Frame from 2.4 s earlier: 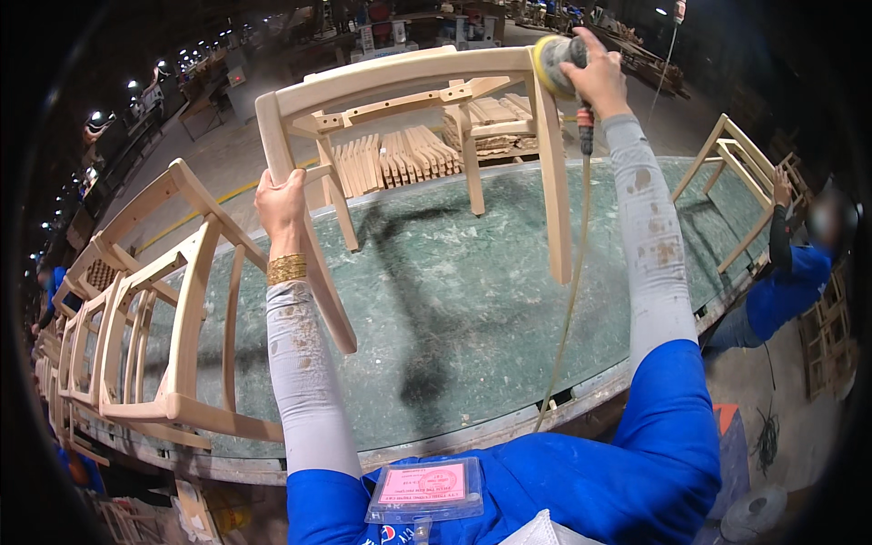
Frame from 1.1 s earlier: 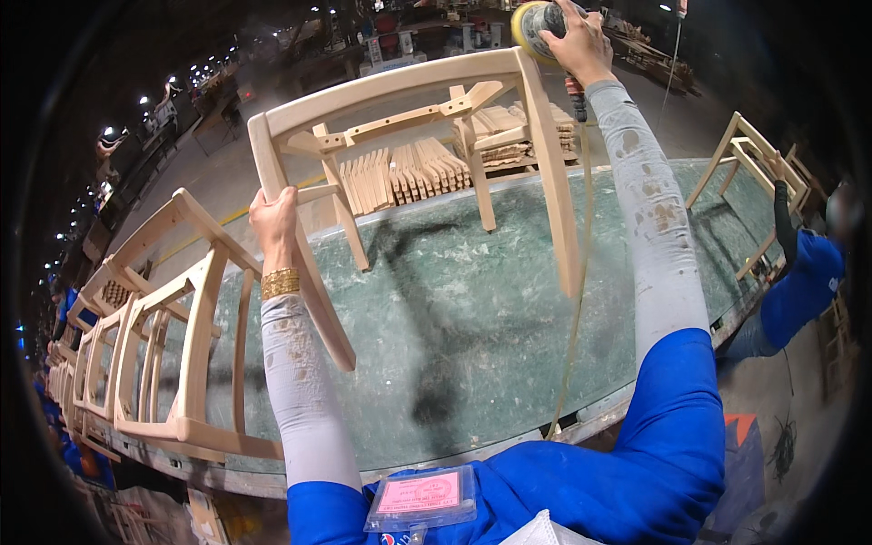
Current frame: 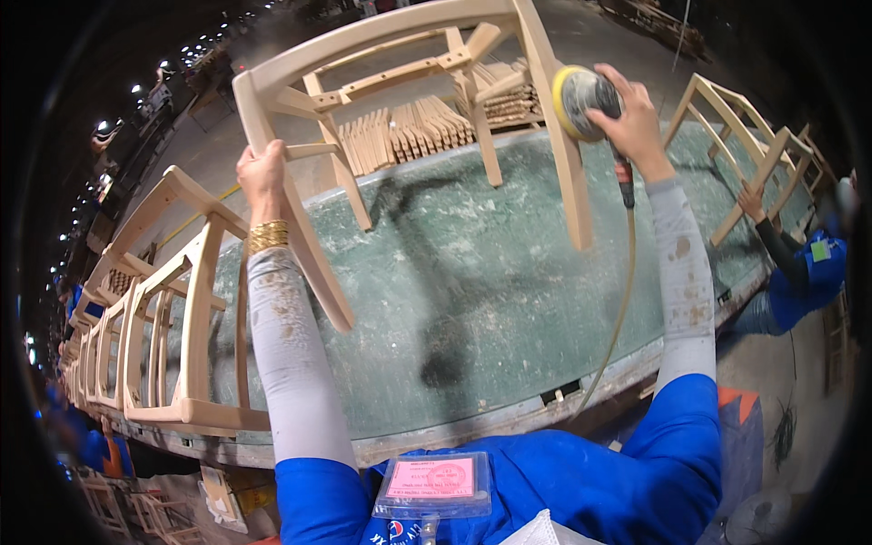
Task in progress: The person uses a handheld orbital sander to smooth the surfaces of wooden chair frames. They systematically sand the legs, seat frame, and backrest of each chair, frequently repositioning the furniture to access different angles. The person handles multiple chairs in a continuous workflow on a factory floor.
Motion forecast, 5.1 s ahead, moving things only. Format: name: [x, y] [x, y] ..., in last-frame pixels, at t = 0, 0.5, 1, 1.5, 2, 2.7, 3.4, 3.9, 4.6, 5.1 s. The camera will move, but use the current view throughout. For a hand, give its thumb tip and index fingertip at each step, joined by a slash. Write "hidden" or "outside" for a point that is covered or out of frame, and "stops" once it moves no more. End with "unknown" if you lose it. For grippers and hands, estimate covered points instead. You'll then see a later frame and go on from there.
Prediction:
orbital sander with yellow pad: [586, 102] [614, 285] [576, 205] [578, 159] [311, 62] [233, 129] [260, 124] [233, 93] [417, 374] [364, 394]
light wooden chair frame: [406, 109] [411, 106] [410, 106] [415, 102] [375, 117] [335, 138] [327, 136] [325, 140] [306, 145] [330, 169]
left hand: [277, 140]/[271, 145] [275, 133]/[268, 138] [286, 133]/[279, 136] [286, 154]/[305, 163] [293, 206]/[330, 212] [311, 223]/[344, 214] [319, 219]/[352, 206] [315, 217]/[348, 210] [309, 217]/[334, 209] [371, 292]/[355, 278]
right hand: [595, 114]/[600, 69] [618, 297]/[632, 256] [583, 222]/[597, 177] [586, 171]/[602, 123] [336, 65]/[320, 12] [265, 127]/[226, 96] [308, 125]/[266, 85] [267, 86]/[225, 56] [435, 377]/[429, 337] [541, 259]/[584, 237]

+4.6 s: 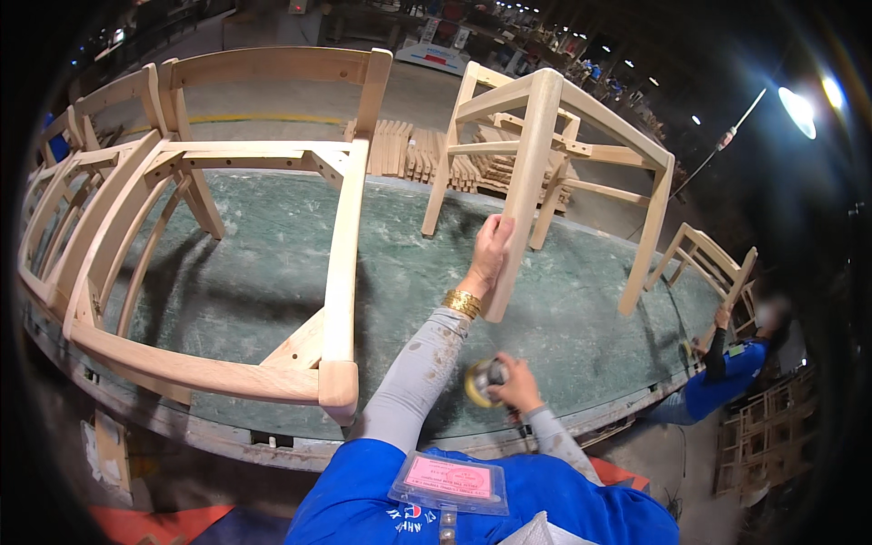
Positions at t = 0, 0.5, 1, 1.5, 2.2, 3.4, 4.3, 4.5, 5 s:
orbital sander with yellow pad: [486, 383] [410, 395] [410, 395] [410, 395] [410, 395] [410, 395] [410, 395] [410, 395] [418, 393]
light wooden chair frame: [542, 166] [570, 206] [582, 240] [603, 249] stops
light wooden chair frame: [232, 238] [232, 238] [232, 238] [232, 238] [232, 248] [252, 264] [291, 249] [266, 233] [280, 193]
left hand: [508, 218]/[513, 222] [516, 302]/[494, 284] [514, 355]/[505, 327] [513, 397]/[512, 365] [158, 417]/[140, 405] [268, 447]/[232, 413] [274, 463]/[220, 408] [144, 355]/[124, 324] [143, 297]/[115, 264]
right hand: [491, 389]/[498, 354] [615, 318]/[646, 313] [629, 324]/[635, 321] [570, 369]/[568, 365] [380, 346]/[356, 343] [402, 263]/[392, 259] [442, 238]/[434, 240] [411, 236]/[405, 211] [419, 392]/[439, 359]

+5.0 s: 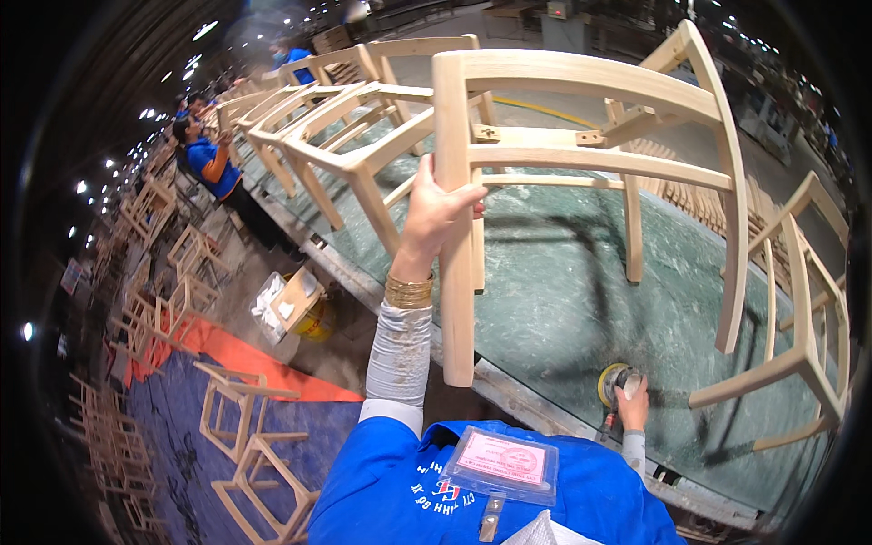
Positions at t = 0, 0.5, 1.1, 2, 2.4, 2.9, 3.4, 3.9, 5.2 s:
orbital sander with yellow pad: [620, 386] [616, 381] [587, 368] [757, 242] [760, 215] [761, 240] [758, 218] [756, 216] [763, 206]
left hand: [484, 187]/[457, 159] [466, 204]/[444, 170] [452, 154]/[444, 129] [445, 171]/[434, 140] [445, 173]/[435, 142] [445, 179]/[433, 143] stops
right hand: [619, 388]/[649, 367] [606, 383]/[638, 369] [579, 390]/[610, 352] [743, 242]/[771, 206] [750, 233]/[772, 194] [753, 248]/[775, 207] [749, 240]/[774, 199] [748, 242]/[772, 201] [758, 222]/[777, 192]

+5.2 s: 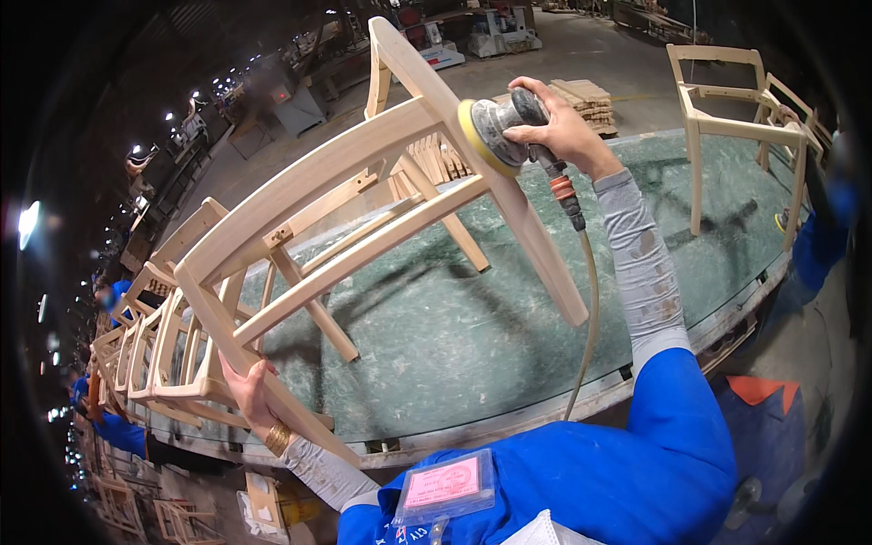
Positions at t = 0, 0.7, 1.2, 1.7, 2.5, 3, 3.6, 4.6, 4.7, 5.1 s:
orbital sander with yellow pad: [501, 132] [490, 120] [477, 127] [519, 145] [215, 255] [213, 254] [212, 241] [210, 243] [202, 230] [319, 319]
light wooden chair frame: [375, 225] [374, 217] [367, 224] [340, 250] [319, 297] [317, 291] [322, 281] [315, 283] [314, 283] [306, 270]
left hand: [262, 359]/[235, 333] [250, 351]/[227, 329] [253, 350]/[232, 328] [270, 346]/[244, 323] [240, 351]/[253, 337] [240, 347]/[252, 337] [233, 346]/[247, 335] unknown
right hand: [517, 143]/[517, 97] [501, 137]/[496, 85] [496, 142]/[491, 87] [526, 159]/[515, 102] [225, 279]/[183, 241] [223, 278]/[181, 242] [213, 262]/[176, 226] [212, 264]/[176, 223] [207, 252]/[168, 212] [320, 353]/[275, 284]

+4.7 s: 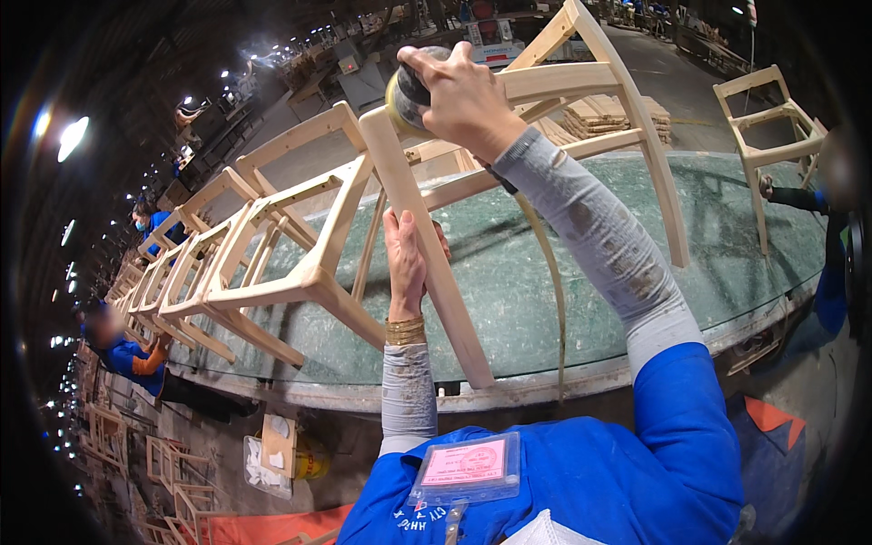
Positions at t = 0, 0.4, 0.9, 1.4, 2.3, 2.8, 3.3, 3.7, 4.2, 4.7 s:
orbital sander with yellow pad: [420, 90] [541, 187] [560, 329] [560, 324] [560, 324] [560, 324] [552, 325] [549, 333] [559, 267] [436, 150]
light wooden chair frame: [522, 166] [508, 158] [506, 165] [501, 173] [565, 177] [552, 131] [549, 130] [542, 132] [519, 137] [473, 143]
left hand: [408, 211]/[415, 212] [387, 209]/[410, 206] [390, 197]/[423, 200] [413, 217]/[441, 216] [461, 265]/[453, 254] [455, 221]/[436, 211] [440, 180]/[423, 174] [443, 180]/[425, 178] [418, 205]/[450, 210] [432, 215]/[454, 209]
right hand: [432, 105]/[403, 55] [553, 207]/[546, 132] [562, 336]/[567, 298] [457, 327]/[473, 293] [651, 370]/[649, 363] [698, 215]/[697, 221] [542, 333]/[549, 305] [546, 337]/[556, 307] [556, 279]/[573, 238] [438, 164]/[408, 116]

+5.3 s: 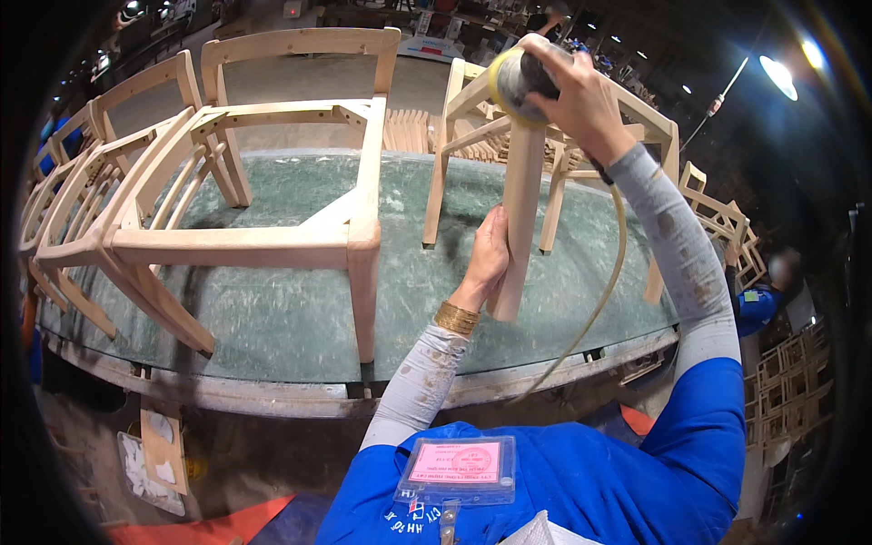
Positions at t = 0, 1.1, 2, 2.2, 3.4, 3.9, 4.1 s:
orbital sander with yellow pad: [526, 84] [549, 99] [539, 115] [536, 117] [557, 122] [547, 126] [542, 128]
light wooden chair frame: [538, 157] [560, 153] [561, 160] [558, 159] [562, 160] [559, 163] [551, 161]
right hand: [532, 89]/[524, 41] [559, 124]/[570, 74] [547, 138]/[553, 89] [547, 138]/[554, 86] [570, 142]/[583, 96] [558, 141]/[568, 92] [555, 146]/[559, 96]

